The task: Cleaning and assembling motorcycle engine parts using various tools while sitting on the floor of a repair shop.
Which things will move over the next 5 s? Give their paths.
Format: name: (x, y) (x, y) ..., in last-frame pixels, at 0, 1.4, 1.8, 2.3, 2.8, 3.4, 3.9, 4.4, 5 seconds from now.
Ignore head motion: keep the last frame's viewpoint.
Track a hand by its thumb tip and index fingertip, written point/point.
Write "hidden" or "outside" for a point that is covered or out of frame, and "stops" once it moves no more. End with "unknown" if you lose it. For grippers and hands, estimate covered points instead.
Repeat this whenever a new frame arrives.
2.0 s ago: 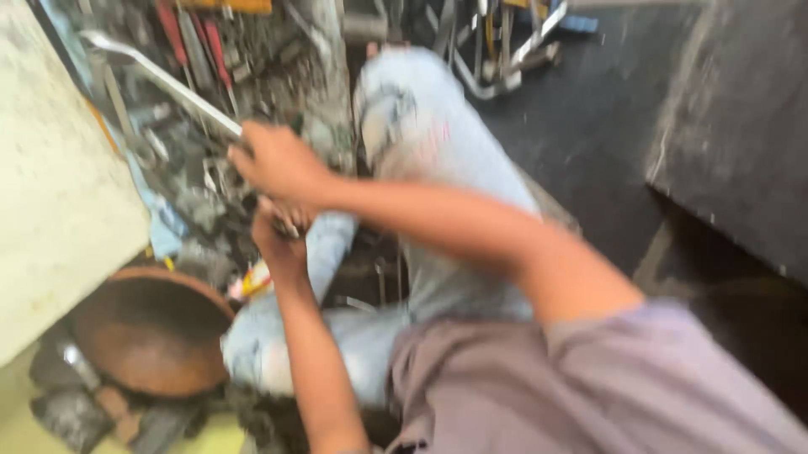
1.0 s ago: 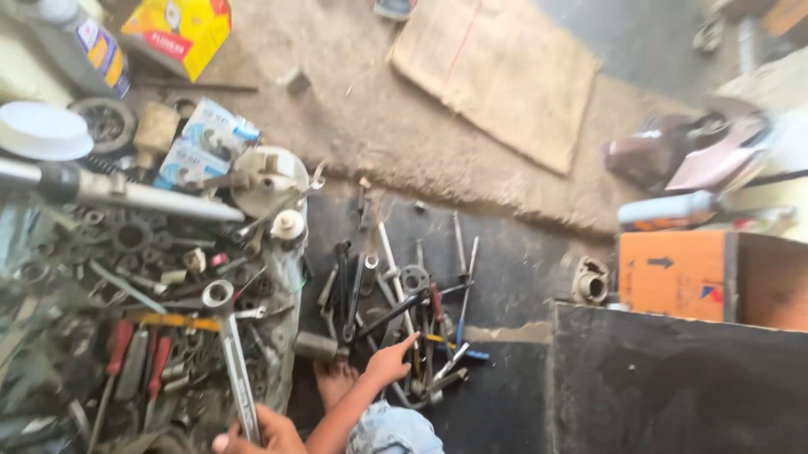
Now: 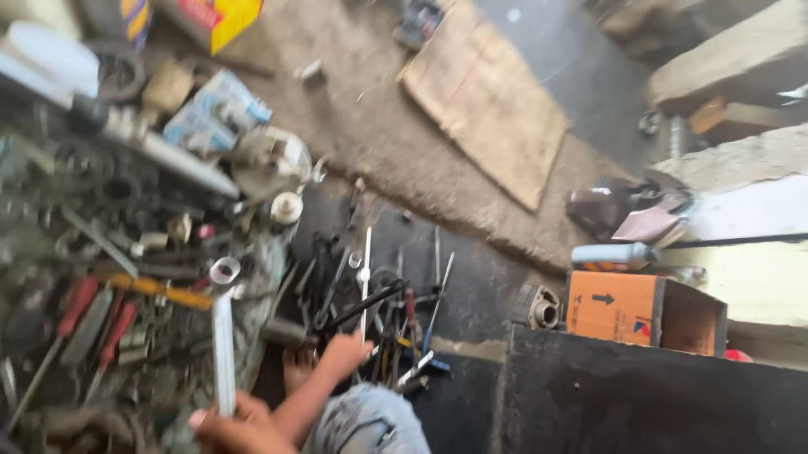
large steel ring spanner: (223, 366) (239, 451) (260, 409) outside outside outside outside outside outside
sliding T-handle socket bar: (365, 288) outside outside outside outside outside outside outside outside
left hand: (371, 346)/(369, 345) outside outside outside outside outside outside outside outside
right hand: (211, 411)/(223, 412) outside (262, 430)/(255, 443) outside outside outside outside outside outside

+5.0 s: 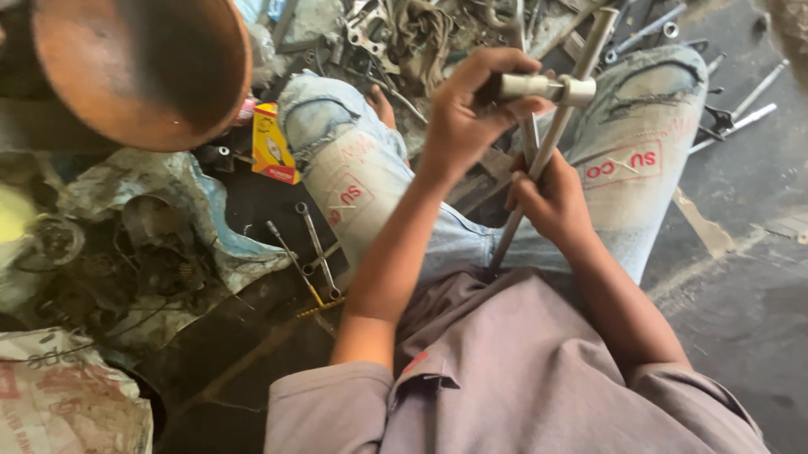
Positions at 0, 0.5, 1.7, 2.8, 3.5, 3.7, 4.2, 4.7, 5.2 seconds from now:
large steel ring spanner: (529, 126) (539, 112) (515, 135) (505, 78) (490, 45) (496, 56) (533, 129) (530, 182) (530, 182)
sliding T-handle socket bar: (552, 139) (562, 138) (537, 147) (536, 150) (547, 65) (548, 69) (532, 146) stops
steel socket: (521, 87) (510, 84) (529, 87) (544, 115) (571, 115) (577, 115) (549, 116) (520, 118) (502, 124)
left hand: (542, 107)/(535, 70) (526, 96)/(514, 56) (535, 99)/(546, 66) (545, 129)/(551, 96) (582, 124)/(607, 93) (563, 127)/(588, 105) (533, 130)/(552, 115) (517, 124)/(523, 93) (491, 130)/(496, 112)
right hand: (520, 176)/(521, 165) (526, 175)/(526, 162) (510, 175)/(524, 159) (513, 169)/(541, 168) (507, 179)/(525, 168) (519, 170)/(533, 160) (543, 182)/(556, 167) (535, 135)/(530, 94) (531, 130)/(526, 104)

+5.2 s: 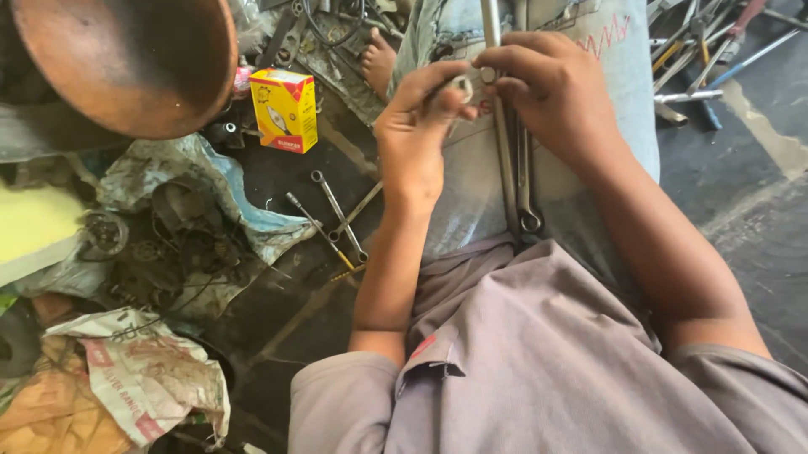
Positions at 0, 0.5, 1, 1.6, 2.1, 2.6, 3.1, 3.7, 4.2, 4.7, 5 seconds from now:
sliding T-handle socket bar: (499, 107) (510, 116) (539, 99) (548, 102) (530, 101) (494, 130) (496, 113) (493, 107) (482, 96) (492, 110) (431, 169)
steel socket: (461, 88) (470, 83) (502, 81) (537, 55) (541, 62) (518, 102) (517, 84) (513, 78) (466, 74) (444, 99) (447, 138)
left hand: (447, 98)/(454, 75) (481, 88)/(471, 57) (509, 88)/(522, 61) (514, 76)/(536, 42) (536, 81)/(553, 36) (523, 115)/(507, 90) (523, 95)/(507, 72) (515, 91)/(500, 69) (489, 89)/(467, 63) (411, 91)/(440, 35) (359, 48)/(504, 64)
right hand: (504, 87)/(489, 59) (502, 92)/(497, 59) (538, 96)/(526, 62) (525, 87)/(536, 36) (542, 76)/(553, 26) outside outside outside (508, 65)/(508, 38) (486, 133)/(485, 145) (444, 184)/(452, 173)

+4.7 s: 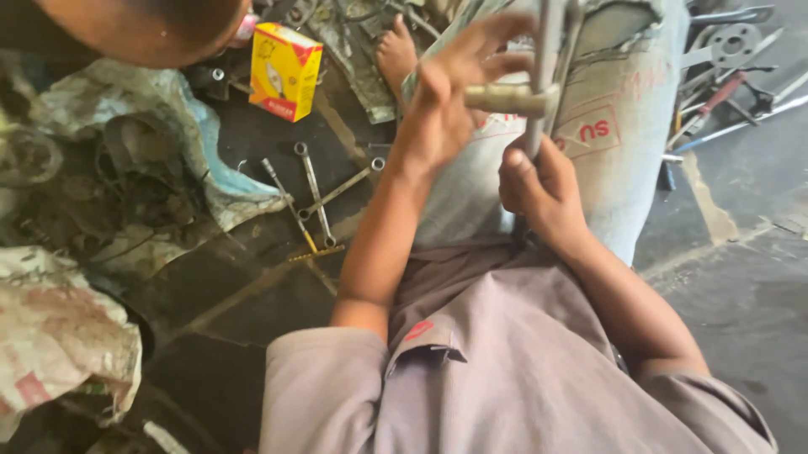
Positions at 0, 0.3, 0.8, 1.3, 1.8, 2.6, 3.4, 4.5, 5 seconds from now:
large steel ring spanner: (564, 69) (564, 69) (564, 69) (564, 69) (564, 69) hidden (640, 126) (730, 22) (646, 40)
sliding T-handle socket bar: (537, 124) (453, 167) (502, 149) (526, 134) (520, 128) (632, 101) (468, 4) outside outside
steel socket: (490, 97) (479, 139) (471, 127) (481, 129) (487, 127) hidden outside outside hidden
left hand: (484, 79)/(527, 27) (444, 12)/(587, 81) (386, 87)/(524, 90) (534, 142)/(559, 125) (487, 54)/(533, 109) (559, 89)/(624, 108) (480, 95)/(479, 118) outside/(562, 11) (488, 26)/(482, 34)
right hand: (524, 146)/(517, 157) (464, 186)/(472, 177) (506, 173)/(495, 200) (532, 163)/(510, 188) (510, 147)/(508, 177) (589, 167)/(588, 140) (574, 161)/(603, 108) (666, 18)/(656, 15) (603, 74)/(600, 72)

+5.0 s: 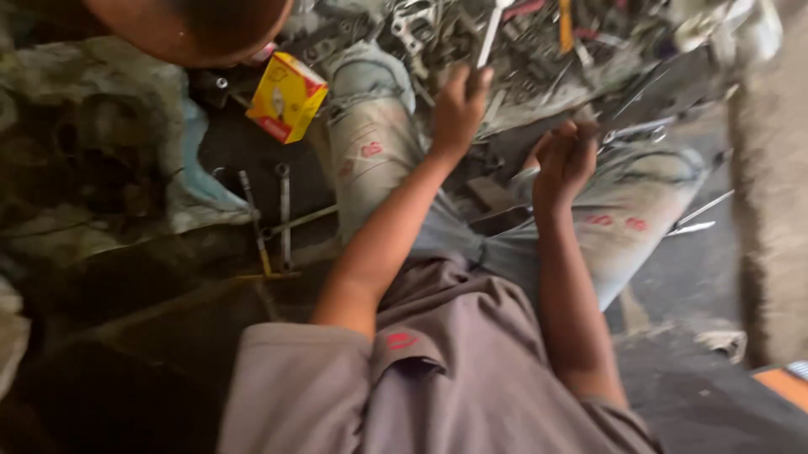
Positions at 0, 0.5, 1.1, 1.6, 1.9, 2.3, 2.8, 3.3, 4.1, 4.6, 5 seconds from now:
large steel ring spanner: (603, 107) (610, 95) (622, 75) (512, 79) (557, 66) (585, 73) (563, 81) (535, 86) (522, 108) (530, 106) (538, 104)
sliding T-handle socket bar: (492, 28) (512, 25) (500, 14) (515, 13) (459, 104) (470, 86) (503, 56) (489, 51) (469, 81) (477, 80) (510, 82)
left hand: (478, 71)/(470, 77) (496, 68)/(495, 94) (487, 37)/(489, 72) (494, 61)/(486, 94) (476, 73)/(471, 82) (488, 76)/(475, 79) (491, 67)/(488, 75) (488, 54)/(483, 64) (495, 49)/(488, 59) (498, 58)/(499, 71) (513, 79)/(515, 92)
right hand: (564, 130)/(561, 128) (565, 125)/(538, 133) (570, 112)/(547, 132) (501, 137)/(498, 159) (553, 101)/(543, 122) (561, 101)/(549, 116) (550, 113)/(556, 123) (534, 140)/(541, 151) (507, 146)/(501, 171) (512, 139)/(505, 159) (519, 127)/(512, 145)

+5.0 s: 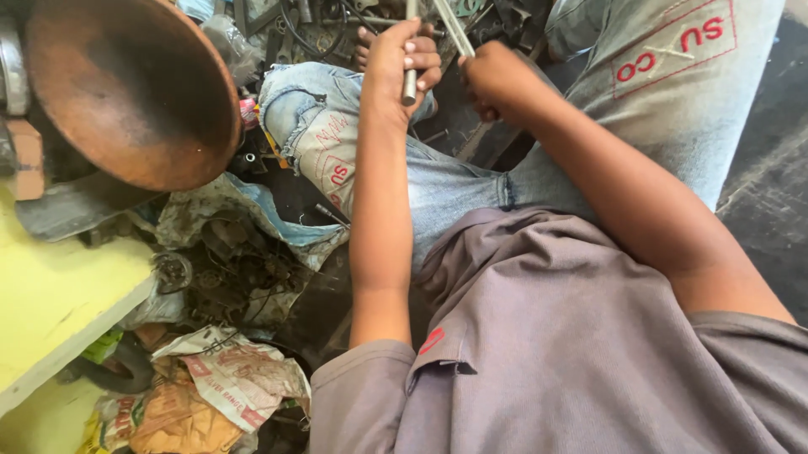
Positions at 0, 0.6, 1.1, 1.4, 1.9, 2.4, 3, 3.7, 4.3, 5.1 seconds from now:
large steel ring spanner: (452, 23) (467, 8) outside outside outside outside outside outside hidden hidden
sliding T-handle socket bar: (412, 25) (440, 8) outside outside outside outside outside (369, 4) (348, 17) (356, 25)
left hand: (413, 19)/(425, 29) (456, 42)/(449, 59) (346, 33)/(354, 43) (355, 15)/(360, 32) (343, 18)/(348, 39) (363, 9)/(379, 40) (344, 8)/(369, 39) (346, 8)/(375, 37) (330, 9)/(355, 37) (336, 9)/(355, 34)
right hand: (458, 58)/(464, 81) (473, 39)/(482, 54) outside outside outside/(453, 6) (420, 13)/(414, 24) outside (462, 24)/(470, 29) (467, 22)/(471, 32) outside/(487, 6)

